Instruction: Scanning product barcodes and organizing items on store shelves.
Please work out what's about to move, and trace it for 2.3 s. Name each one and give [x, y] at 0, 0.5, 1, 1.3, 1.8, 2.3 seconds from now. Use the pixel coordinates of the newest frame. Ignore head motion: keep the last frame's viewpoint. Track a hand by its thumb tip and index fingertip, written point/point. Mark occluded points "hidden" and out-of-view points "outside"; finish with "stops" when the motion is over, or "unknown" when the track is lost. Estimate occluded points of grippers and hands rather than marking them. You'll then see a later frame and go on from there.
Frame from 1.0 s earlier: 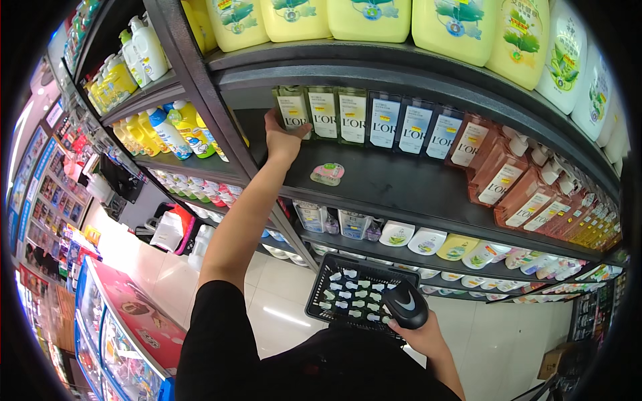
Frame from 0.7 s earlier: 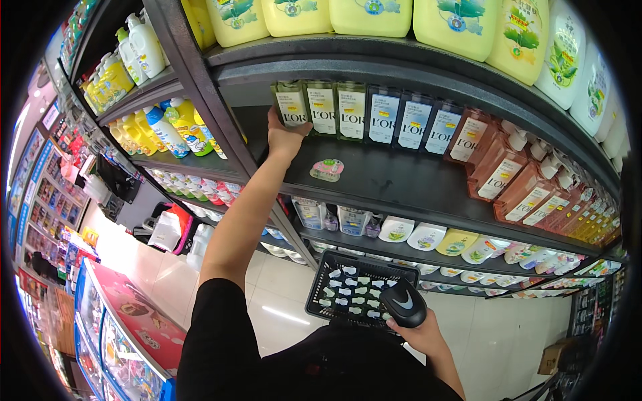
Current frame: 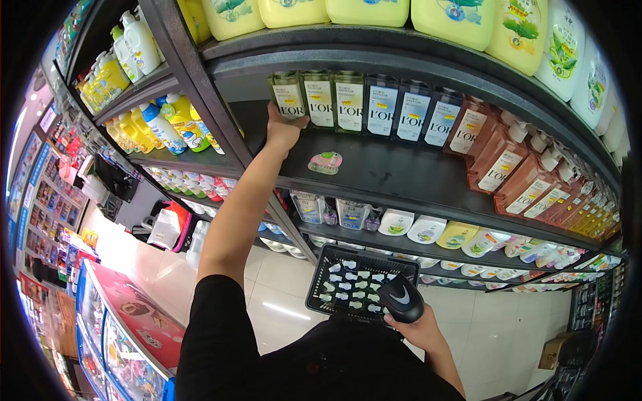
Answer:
black handheld barcode scanner: [401, 299] [416, 312] [427, 379] [441, 348] [465, 363] [456, 341]
left hand: [310, 117]/[284, 100] [319, 206]/[308, 196] [347, 307]/[337, 309] [371, 309]/[368, 310] [386, 314]/[379, 324] [388, 310]/[383, 319]
right hand: [386, 318]/[391, 305] [407, 326]/[414, 321] [416, 383]/[420, 387] [432, 357]/[436, 362] [456, 370]/[461, 373] [447, 350]/[452, 350]

